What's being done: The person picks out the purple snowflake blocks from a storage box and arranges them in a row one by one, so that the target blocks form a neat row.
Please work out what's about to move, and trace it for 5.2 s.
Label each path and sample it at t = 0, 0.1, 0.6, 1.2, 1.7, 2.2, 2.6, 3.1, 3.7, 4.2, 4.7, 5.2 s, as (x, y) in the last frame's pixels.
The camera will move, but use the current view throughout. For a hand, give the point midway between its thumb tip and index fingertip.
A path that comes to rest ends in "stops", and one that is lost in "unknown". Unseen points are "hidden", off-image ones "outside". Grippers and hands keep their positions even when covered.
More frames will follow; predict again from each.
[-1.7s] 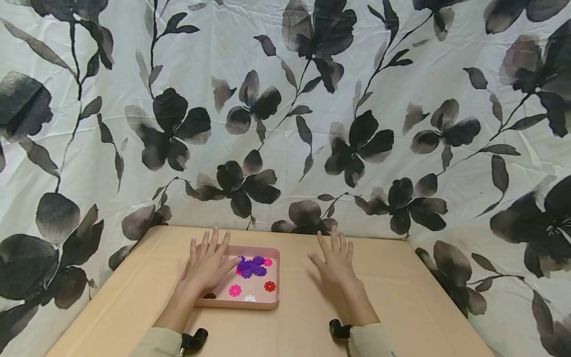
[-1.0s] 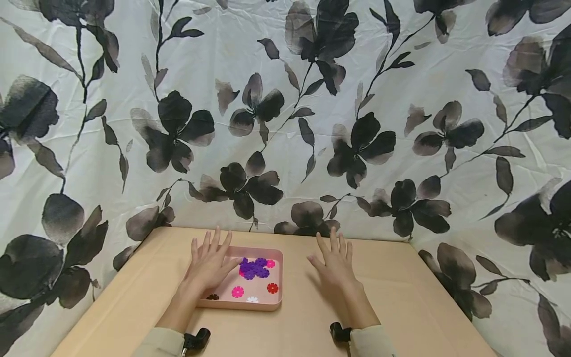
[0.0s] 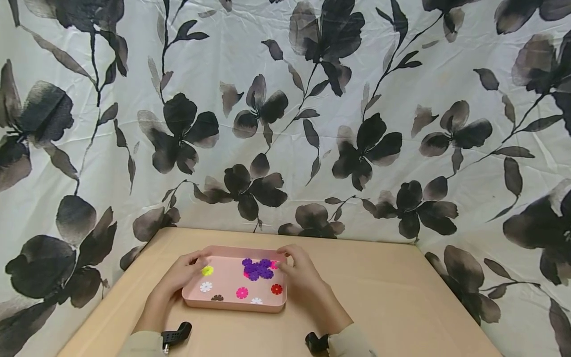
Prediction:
purple snowflake block: hidden hidden (265, 271) (266, 273) (264, 274) (279, 252) (292, 254) (296, 266) (294, 272) (294, 273) hidden hidden
right hand: (274, 260) (269, 263) (260, 275) (260, 279) (257, 279) (274, 255) (288, 256) (292, 269) (291, 275) (283, 257) (268, 273) (267, 279)

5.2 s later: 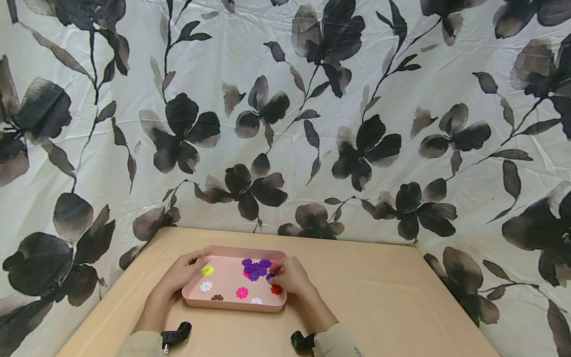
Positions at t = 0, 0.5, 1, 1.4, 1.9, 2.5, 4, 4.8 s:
purple snowflake block: (270, 277) (271, 278) (272, 279) (272, 279) (272, 278) (274, 274) (276, 265) (302, 262)
right hand: (267, 279) (268, 281) (268, 282) (268, 283) (268, 284) (270, 280) (272, 272) (301, 259)

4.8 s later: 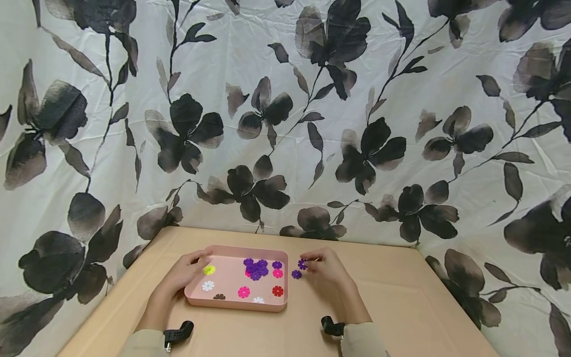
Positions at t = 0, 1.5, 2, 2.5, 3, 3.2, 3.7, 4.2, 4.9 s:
purple snowflake block: (302, 265) (303, 280) stops
purple snowflake block: (263, 272) (263, 272) (263, 272) (263, 272) (263, 272) (258, 274) (260, 278) (272, 266) (301, 261)
right hand: (302, 262) (301, 282) (297, 260) (265, 264) (254, 275) (255, 278) (255, 281) (268, 268) (299, 263)

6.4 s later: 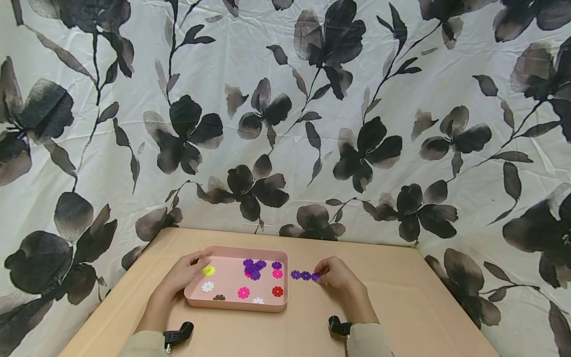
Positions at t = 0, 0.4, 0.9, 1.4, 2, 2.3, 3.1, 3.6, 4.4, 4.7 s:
purple snowflake block: (277, 266) (277, 266) (277, 266) (277, 265) (275, 271) (276, 273) (277, 273) (283, 263) (316, 258) (322, 261)
right hand: (314, 278) (305, 252) (278, 259) (270, 266) (270, 273) (271, 275) (269, 277) (273, 267) (313, 261) (319, 264)

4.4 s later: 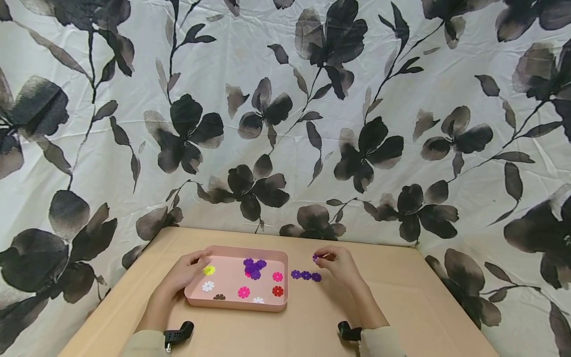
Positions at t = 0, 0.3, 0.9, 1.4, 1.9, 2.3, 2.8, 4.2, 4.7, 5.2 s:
purple snowflake block: (317, 258) (322, 261) (327, 274) (327, 277) stops
right hand: (314, 261) (319, 264) (325, 276) (324, 281) (324, 279) (314, 258) (287, 256) (252, 276) stops

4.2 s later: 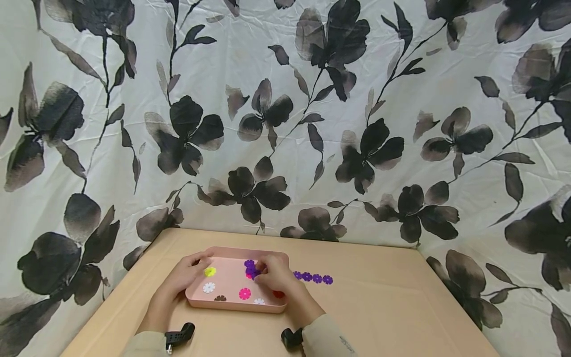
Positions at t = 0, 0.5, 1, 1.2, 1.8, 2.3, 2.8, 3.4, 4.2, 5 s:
purple snowflake block: (256, 274) (256, 275) (258, 276) (260, 275) (269, 268) (303, 256) (318, 256) (331, 269) (339, 281) (338, 282)
right hand: (253, 278) (253, 278) (255, 280) (255, 279) (265, 271) (301, 260) (316, 258) (331, 269) (338, 283) (334, 260)

